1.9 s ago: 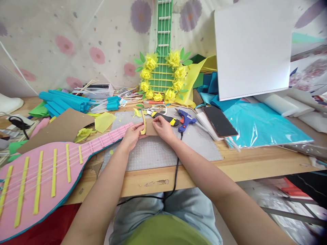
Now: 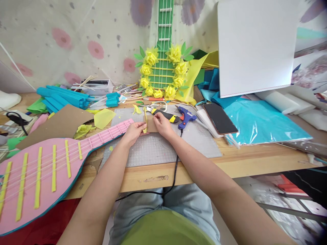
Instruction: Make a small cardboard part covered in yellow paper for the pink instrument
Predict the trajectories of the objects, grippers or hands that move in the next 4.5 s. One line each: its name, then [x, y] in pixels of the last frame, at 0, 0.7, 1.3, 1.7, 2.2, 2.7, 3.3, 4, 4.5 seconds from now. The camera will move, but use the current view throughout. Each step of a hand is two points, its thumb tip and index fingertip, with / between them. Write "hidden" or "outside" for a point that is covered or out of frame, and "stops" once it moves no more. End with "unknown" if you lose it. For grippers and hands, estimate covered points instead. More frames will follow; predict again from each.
curved yellow-covered piece: [146, 122] [146, 123] [145, 121] [142, 121] [143, 121] [144, 122] [137, 116] [137, 114] [142, 117]
brown cardboard square: [152, 125] [152, 125] [150, 125] [148, 124] [148, 124] [150, 125] [154, 126] [161, 129] [161, 129]
left hand: [149, 125]/[150, 124] [149, 125]/[150, 124] [147, 124]/[149, 123] [145, 124]/[146, 125] [145, 125]/[147, 124] [147, 125]/[149, 125] [138, 118]/[141, 116] [139, 116]/[141, 114] [144, 120]/[146, 118]
right hand: [155, 118]/[154, 119] [154, 120]/[153, 120] [152, 120]/[152, 119] [150, 120]/[150, 121] [151, 120]/[151, 121] [152, 120]/[152, 121] [155, 119]/[154, 120] [180, 113]/[183, 113] [182, 117]/[191, 111]

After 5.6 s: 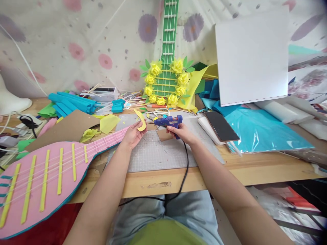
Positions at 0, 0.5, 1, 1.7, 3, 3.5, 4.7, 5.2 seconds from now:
blue hot glue gun: [170, 122] [169, 124] [168, 124] [169, 123] [169, 123] [169, 125] [188, 115] [188, 116]
right hand: [167, 127]/[168, 133] [165, 128]/[168, 134] [165, 129]/[168, 133] [166, 127]/[169, 132] [165, 127]/[170, 132] [165, 129]/[171, 134] [183, 120]/[193, 117] [163, 141]/[164, 131]

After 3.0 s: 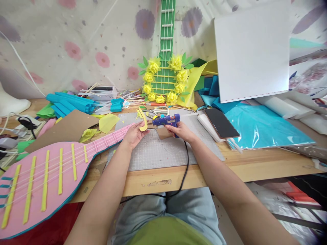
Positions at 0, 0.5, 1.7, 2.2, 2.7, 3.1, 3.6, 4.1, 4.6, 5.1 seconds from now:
curved yellow-covered piece: [144, 120] [144, 120] [142, 119] [142, 120] [139, 118] [129, 114] [136, 116] [150, 126] [152, 128] [132, 117]
brown cardboard square: [164, 133] [164, 133] [164, 133] [163, 133] [166, 124] [162, 130] [161, 129] [161, 133] [161, 134] [159, 130]
blue hot glue gun: [169, 121] [168, 123] [187, 112] stops
left hand: [145, 123]/[147, 121] [145, 122]/[147, 121] [143, 121]/[144, 120] [144, 122]/[146, 121] [139, 120]/[142, 119] [130, 117]/[133, 114] [136, 118]/[138, 116] [150, 129]/[151, 127] [153, 131]/[154, 128] [135, 119]/[136, 117]
right hand: [165, 126]/[170, 130] [165, 128]/[171, 132] [182, 118]/[192, 114] [163, 140]/[164, 129] [162, 130]/[167, 119] [163, 128]/[163, 124] [162, 129]/[162, 123] [161, 129]/[160, 127] [160, 130]/[159, 127] [162, 126]/[161, 124]

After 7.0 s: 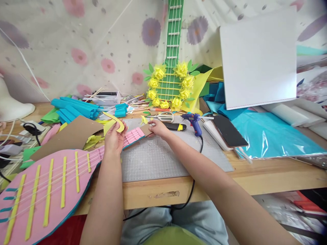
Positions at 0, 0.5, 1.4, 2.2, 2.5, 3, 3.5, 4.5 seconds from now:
curved yellow-covered piece: [117, 121] [120, 121] [131, 125] [125, 99] [152, 107] [157, 113] stops
brown cardboard square: [146, 129] [146, 129] [149, 130] [155, 130] [168, 127] stops
pink paper instrument: [56, 185] [56, 185] [62, 176] [67, 175] [89, 166] [92, 164] stops
left hand: [119, 123]/[120, 121] [124, 122]/[123, 121] [133, 125]/[132, 124] [129, 101]/[130, 100] [154, 109]/[155, 109] [158, 116]/[161, 116] stops
right hand: [149, 129]/[146, 124] [147, 129]/[146, 123] [149, 136]/[154, 131] [152, 136]/[157, 129] [165, 133]/[170, 128] stops

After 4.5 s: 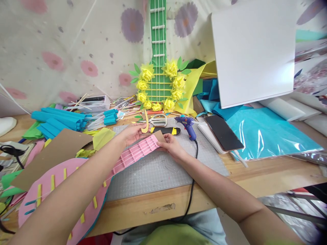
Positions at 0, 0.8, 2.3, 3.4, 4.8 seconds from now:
curved yellow-covered piece: [147, 122] [146, 124] [148, 121] [153, 122] [151, 136]
brown cardboard square: [159, 137] [160, 137] [162, 133] [165, 132] [165, 139]
pink paper instrument: [78, 191] [81, 190] [82, 189] [85, 188] [63, 208]
left hand: [148, 125]/[150, 126] [148, 128]/[150, 128] [149, 123]/[150, 122] [153, 125]/[154, 123] [155, 140]/[155, 138]
right hand: [156, 143]/[164, 137] [157, 143]/[162, 133] [160, 139]/[160, 124] [160, 138]/[163, 123] [165, 137]/[162, 131]

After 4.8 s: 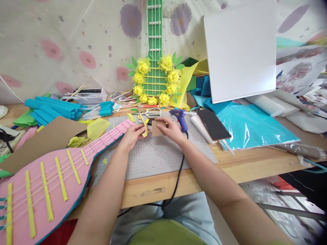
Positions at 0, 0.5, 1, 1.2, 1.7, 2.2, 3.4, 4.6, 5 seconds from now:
curved yellow-covered piece: [144, 125] [147, 128] [146, 127] [146, 127] [146, 128] [146, 128] [145, 129] [150, 121] [152, 121]
brown cardboard square: [158, 129] [155, 130] [153, 130] [154, 130] [154, 130] [152, 132] [151, 133] [153, 129] [153, 129]
left hand: [148, 128]/[148, 127] [149, 130]/[149, 130] [149, 130]/[149, 130] [149, 130]/[149, 130] [149, 129]/[149, 130] [150, 131]/[148, 132] [148, 132]/[146, 131] [143, 126]/[145, 123] [151, 137]/[153, 126]
right hand: [158, 126]/[155, 121] [155, 127]/[154, 120] [154, 128]/[153, 122] [154, 127]/[153, 122] [154, 127]/[154, 123] [153, 128]/[152, 124] [150, 132]/[152, 128] [154, 127]/[159, 124] [155, 127]/[160, 124]

